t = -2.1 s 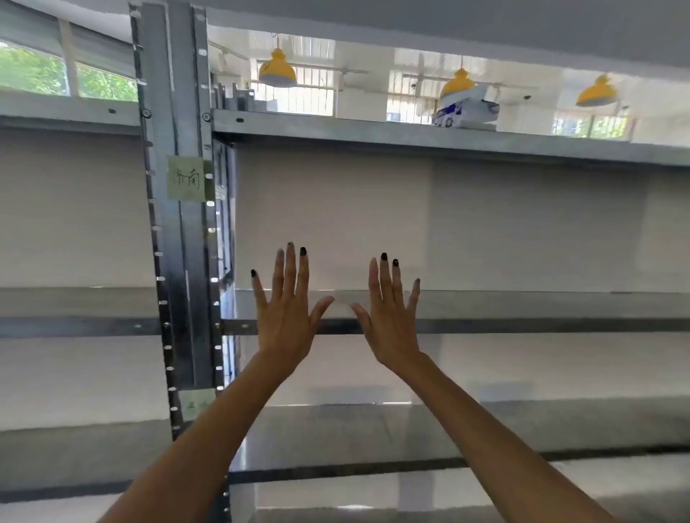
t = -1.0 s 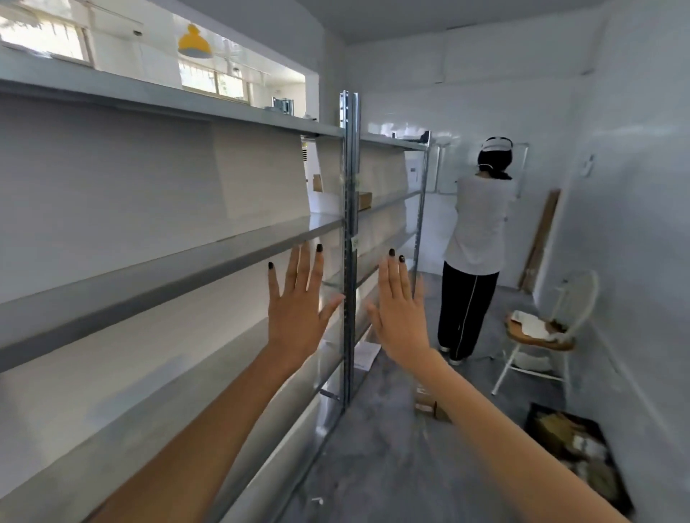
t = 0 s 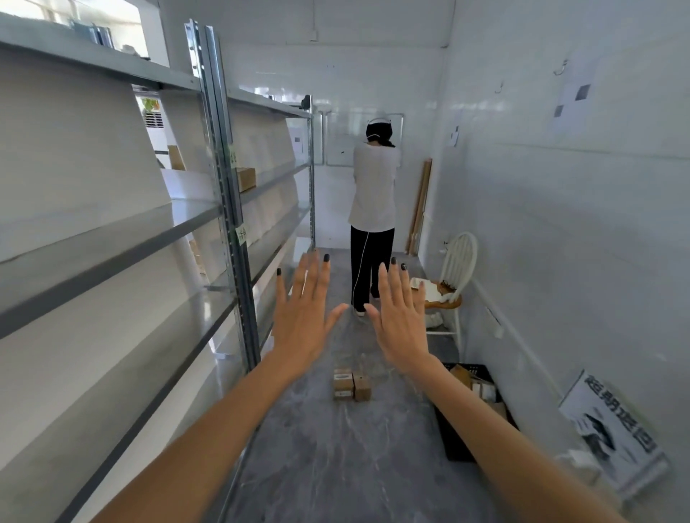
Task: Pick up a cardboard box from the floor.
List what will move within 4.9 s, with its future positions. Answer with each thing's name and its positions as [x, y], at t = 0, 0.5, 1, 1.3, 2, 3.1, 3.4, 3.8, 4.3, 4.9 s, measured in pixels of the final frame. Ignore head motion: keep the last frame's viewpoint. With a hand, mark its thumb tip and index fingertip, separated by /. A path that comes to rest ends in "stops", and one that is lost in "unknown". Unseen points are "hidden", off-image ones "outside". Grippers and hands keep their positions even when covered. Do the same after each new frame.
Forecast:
cardboard box with white label and green note: [343, 384] [343, 384] [343, 384] [343, 384] [343, 384] [343, 384] [343, 384] [343, 384] [343, 381] [341, 347]
left hand: [346, 301]/[323, 257] [387, 262]/[367, 229] [381, 250]/[367, 225] [376, 242]/[364, 219] [386, 238]/[376, 221] [360, 257]/[352, 245] [347, 278]/[340, 271] [335, 331]/[329, 331] [339, 377]/[334, 377] [337, 344]/[335, 346]
right hand: [368, 302]/[386, 267] [393, 265]/[407, 238] [397, 255]/[406, 233] [390, 249]/[399, 230] [395, 244]/[402, 230] [374, 257]/[377, 248] [381, 278]/[384, 283] [367, 330]/[366, 335] [350, 373]/[347, 375] [352, 341]/[348, 339]

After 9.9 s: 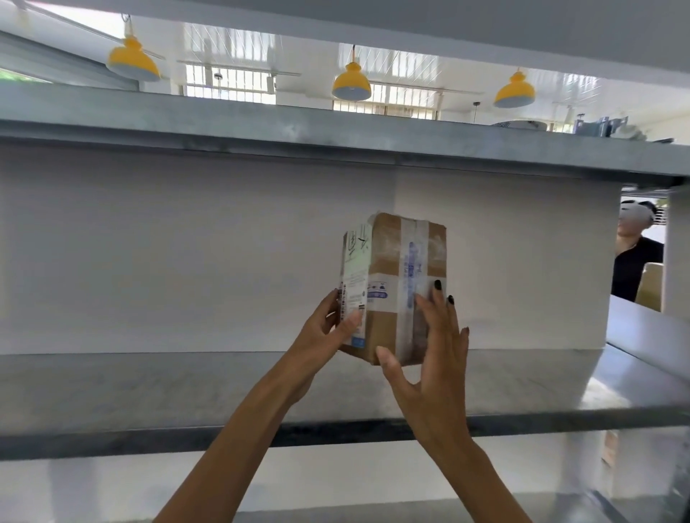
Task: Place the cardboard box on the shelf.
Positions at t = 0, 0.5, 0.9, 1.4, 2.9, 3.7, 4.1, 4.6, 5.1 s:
cardboard box with white label and green note: [392, 289] [389, 295] [400, 298] [418, 295] [396, 296] [432, 284] [431, 268] [418, 274] [402, 278]
left hand: [361, 309]/[351, 282] [352, 325]/[344, 291] [361, 323]/[350, 290] [383, 329]/[354, 275] [362, 324]/[332, 293] [405, 331]/[351, 286] [390, 309]/[341, 248] [390, 317]/[382, 278] [372, 314]/[363, 278]
right hand: [378, 341]/[420, 288] [405, 342]/[429, 302] [426, 345]/[441, 307] [420, 353]/[419, 326] [446, 292]/[442, 278] [414, 335]/[442, 293] [438, 309]/[452, 278] [456, 298]/[454, 269] [436, 300]/[434, 274]

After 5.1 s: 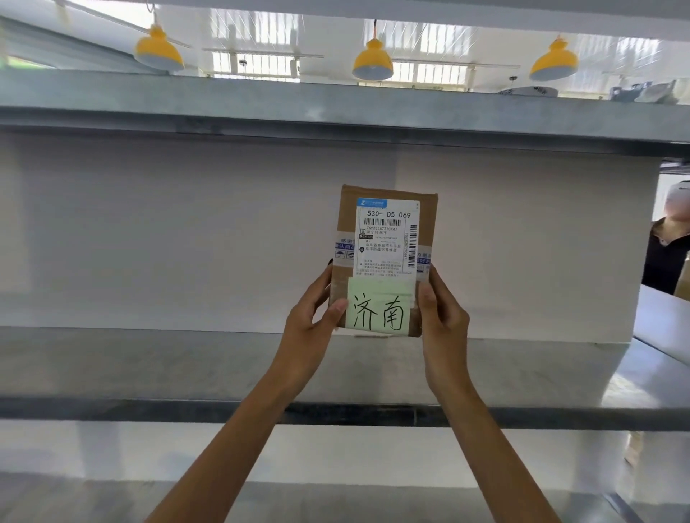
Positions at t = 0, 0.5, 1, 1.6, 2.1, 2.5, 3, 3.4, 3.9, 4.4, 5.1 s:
cardboard box with white label and green note: [384, 261] [283, 256] [7, 288] outside outside outside outside outside outside outside outside
left hand: [349, 297]/[343, 261] [235, 296]/[229, 262] outside outside outside outside outside outside outside outside outside
right hand: [419, 285]/[422, 258] [309, 289]/[321, 255] [51, 322]/[93, 280] outside outside outside outside outside outside outside outside

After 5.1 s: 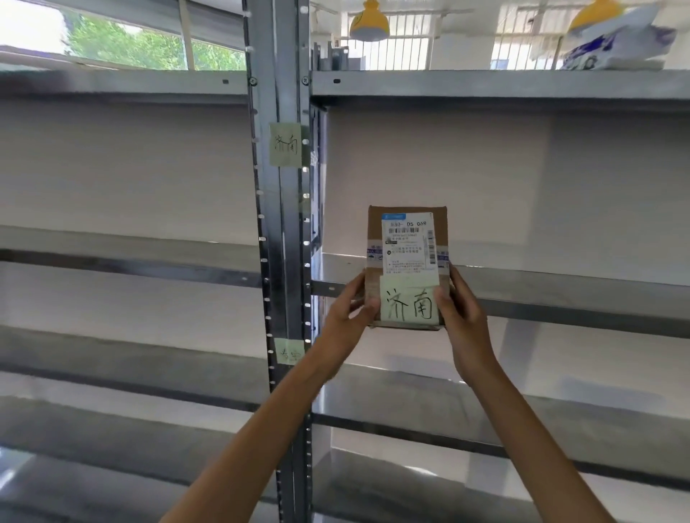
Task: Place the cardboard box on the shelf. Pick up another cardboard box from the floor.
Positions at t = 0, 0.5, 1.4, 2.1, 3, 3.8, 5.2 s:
cardboard box with white label and green note: [408, 266] [389, 261] [370, 256] [362, 247] [357, 245] [357, 245] hidden
left hand: [376, 299]/[372, 272] [358, 297]/[354, 266] [344, 248]/[349, 247] [341, 232]/[346, 240] [348, 236]/[333, 212] [390, 275]/[380, 246] outside
right hand: [435, 289]/[443, 262] [415, 289]/[424, 257] [390, 258]/[391, 243] [375, 249]/[382, 236] [389, 226]/[400, 211] [440, 274]/[445, 253] outside

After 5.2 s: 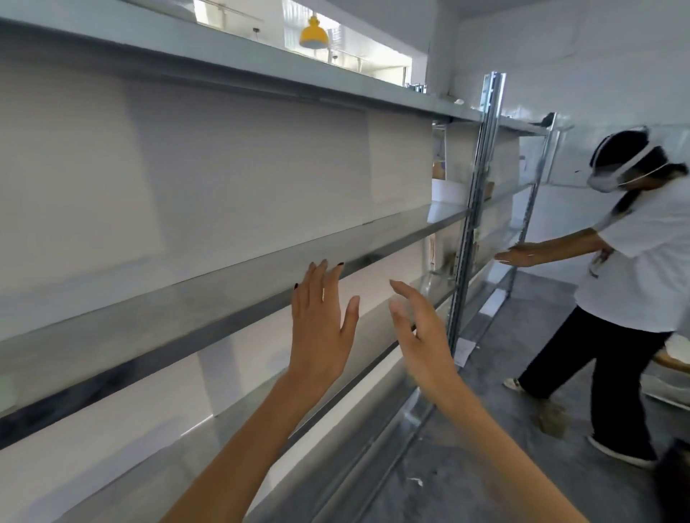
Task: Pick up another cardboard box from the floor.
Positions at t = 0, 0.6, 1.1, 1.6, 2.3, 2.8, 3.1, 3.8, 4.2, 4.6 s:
left hand: [354, 297]/[339, 265] [490, 303]/[478, 276] [616, 309]/[596, 276] [631, 315]/[614, 289] [604, 289]/[593, 268] [636, 284]/[621, 260] [652, 283]/[638, 262] [648, 271]/[631, 254] [633, 269]/[618, 257] [636, 268]/[620, 257]
right hand: [393, 301]/[390, 279] [537, 318]/[532, 302] [668, 323]/[670, 303] [674, 334]/[682, 318] [642, 301]/[657, 288] [677, 291]/[686, 283] outside [663, 283]/[675, 276] [645, 279]/[653, 273] [654, 281]/[659, 276]

